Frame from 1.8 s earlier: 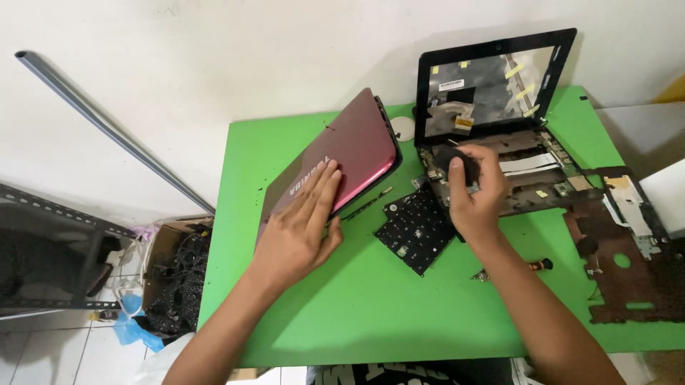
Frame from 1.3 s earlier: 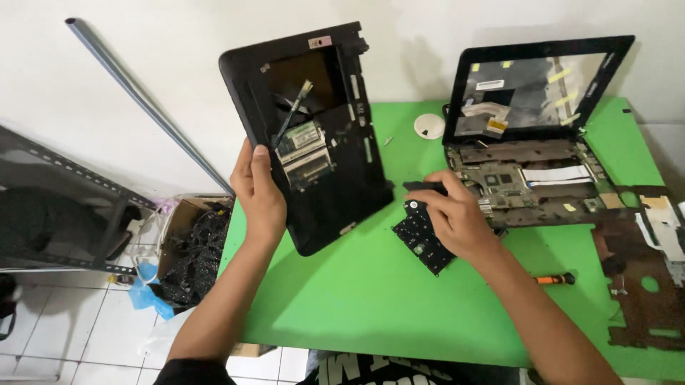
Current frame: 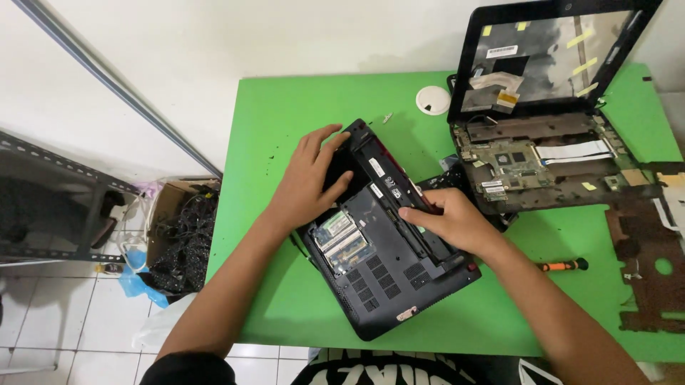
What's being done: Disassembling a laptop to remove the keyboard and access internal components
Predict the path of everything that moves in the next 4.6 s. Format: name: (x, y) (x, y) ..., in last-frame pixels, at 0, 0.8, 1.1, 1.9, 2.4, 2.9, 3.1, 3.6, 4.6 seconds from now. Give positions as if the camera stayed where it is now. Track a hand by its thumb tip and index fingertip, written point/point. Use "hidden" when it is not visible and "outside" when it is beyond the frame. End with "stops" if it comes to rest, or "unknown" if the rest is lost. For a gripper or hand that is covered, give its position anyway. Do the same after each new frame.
maroon Toshiba laptop with black underside: (380, 233) (354, 209) (344, 225) (352, 233) stops
small black cloth: (441, 199) (430, 172) (427, 176) (447, 178) (457, 212) (454, 221) (455, 209) (450, 232) (456, 231)
left hand: (350, 172)/(350, 134) (296, 160)/(291, 146) (289, 180)/(273, 185) (413, 234)/(415, 210) (411, 232)/(413, 209) (417, 226)/(410, 206) (412, 226)/(411, 207) (413, 241)/(425, 218) (416, 243)/(424, 218)
right hand: (405, 216)/(416, 230) (432, 182)/(431, 146) (432, 184)/(422, 162) (444, 179)/(439, 163) (445, 212)/(439, 202) (443, 223)/(439, 217) (446, 208)/(442, 198) (441, 230)/(437, 225) (446, 237)/(442, 229)

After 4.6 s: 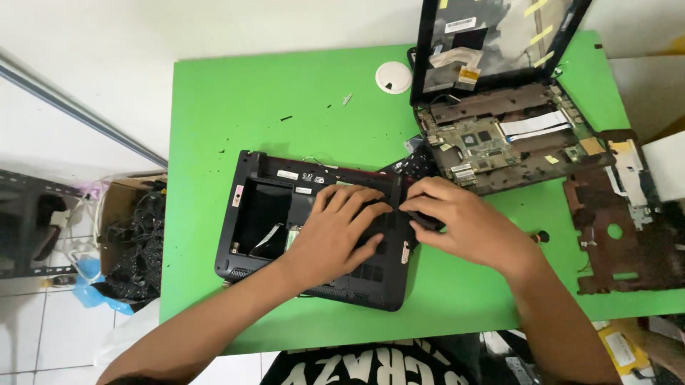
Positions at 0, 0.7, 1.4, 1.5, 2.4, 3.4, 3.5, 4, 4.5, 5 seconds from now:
small black cloth: (424, 218) (419, 225) (417, 220) (416, 225) (422, 230) (412, 264) (419, 243) (429, 233) (427, 245) (426, 248)
right hand: (414, 225)/(410, 216) (407, 228)/(407, 220) (407, 220)/(406, 217) (407, 222)/(403, 220) (412, 235)/(412, 229) (401, 273)/(391, 265) (409, 248)/(404, 238) (417, 240)/(414, 233) (414, 252)/(416, 249) (416, 252)/(422, 253)

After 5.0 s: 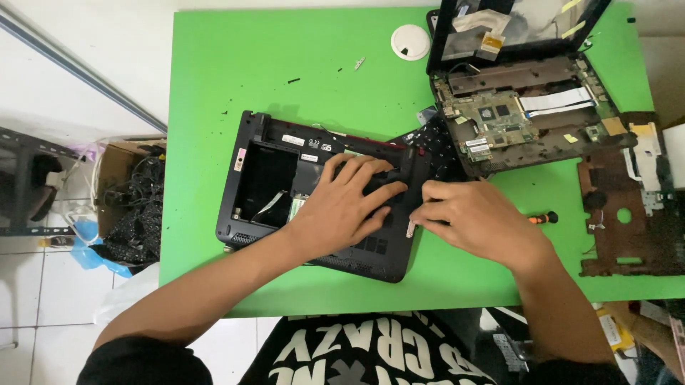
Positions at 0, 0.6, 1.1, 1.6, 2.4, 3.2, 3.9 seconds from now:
small black cloth: (436, 219) (437, 217) (437, 215) (436, 216) (439, 205) (435, 156) (431, 180)
left hand: (388, 206)/(404, 185) (389, 206)/(403, 183) (388, 207)/(403, 184) (388, 207)/(405, 184) (390, 205)/(406, 182) (393, 208)/(398, 172) (389, 208)/(395, 169)
right hand: (425, 223)/(432, 224) (422, 222)/(429, 224) (423, 222)/(419, 221) (422, 223)/(415, 220) (423, 206)/(418, 196) (427, 160)/(429, 156) (423, 192)/(429, 153)

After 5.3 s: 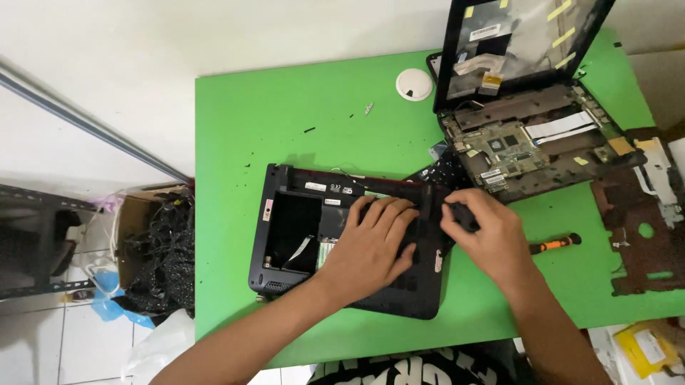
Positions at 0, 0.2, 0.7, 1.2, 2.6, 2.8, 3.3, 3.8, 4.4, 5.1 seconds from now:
small black cloth: (461, 215) (458, 203) (454, 197) (460, 199) (421, 219) (420, 219) (419, 222) (422, 229) (425, 228) (444, 202)
left hand: (414, 241)/(417, 210) (414, 243)/(417, 210) (416, 243)/(419, 210) (414, 241)/(418, 210) (393, 223)/(385, 187) (389, 216)/(382, 187) (391, 219)/(396, 206) (392, 225)/(402, 215) (406, 237)/(405, 210) (413, 242)/(422, 228)
right hand: (443, 211)/(448, 197) (440, 199)/(441, 182) (435, 193)/(432, 186) (441, 193)/(438, 182) (437, 210)/(427, 200) (445, 208)/(428, 195) (436, 240)/(416, 235) (422, 223)/(415, 219) (429, 225)/(417, 212) (436, 197)/(430, 189)

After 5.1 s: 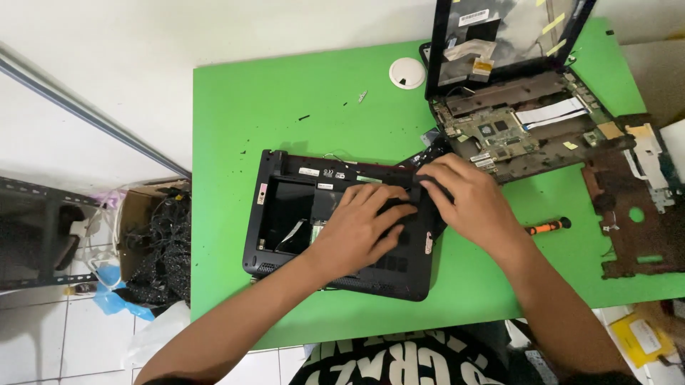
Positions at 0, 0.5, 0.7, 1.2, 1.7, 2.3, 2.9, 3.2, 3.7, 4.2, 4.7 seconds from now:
small black cloth: (436, 186) (427, 176) (429, 171) (430, 166) (431, 168) (429, 167) (434, 165) (437, 171) (435, 186) (433, 223) (431, 236)
left hand: (404, 223)/(413, 210) (403, 223)/(411, 211) (403, 223)/(411, 213) (401, 224)/(410, 212) (401, 222)/(412, 209) (399, 222)/(412, 209) (401, 219)/(411, 207) (400, 222)/(403, 197) (401, 219)/(396, 189) (403, 216)/(397, 192) (403, 219)/(396, 197)
right hand: (427, 182)/(422, 174) (427, 172)/(420, 166) (430, 174)/(421, 169) (433, 164)/(421, 159) (429, 177)/(420, 169) (431, 174)/(418, 170) (441, 177)/(421, 175) (438, 180)/(428, 182) (433, 192)/(433, 190) (433, 235)/(428, 231) (430, 245)/(433, 242)

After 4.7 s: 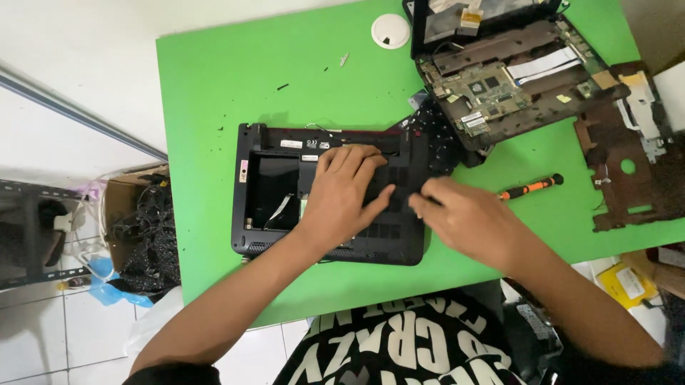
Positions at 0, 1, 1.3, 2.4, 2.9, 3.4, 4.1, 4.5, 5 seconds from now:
small black cloth: (424, 201) (426, 208) (420, 223) (424, 246) (418, 231) (395, 244) (381, 231) (401, 241) (400, 195)
left hand: (393, 185)/(385, 163) (387, 190)/(402, 166) (387, 192)/(406, 166) (389, 184)/(401, 162) (388, 188)/(400, 166) (372, 180)/(389, 150) (366, 173)/(363, 153) (364, 170)/(361, 153) (359, 161)/(355, 158)
right hand: (423, 210)/(426, 208) (431, 215)/(421, 204) (417, 232)/(409, 225) (426, 254)/(422, 240) (408, 239)/(405, 231) (388, 255)/(387, 250) (375, 243)/(373, 238) (389, 247)/(388, 244) (386, 196)/(386, 189)

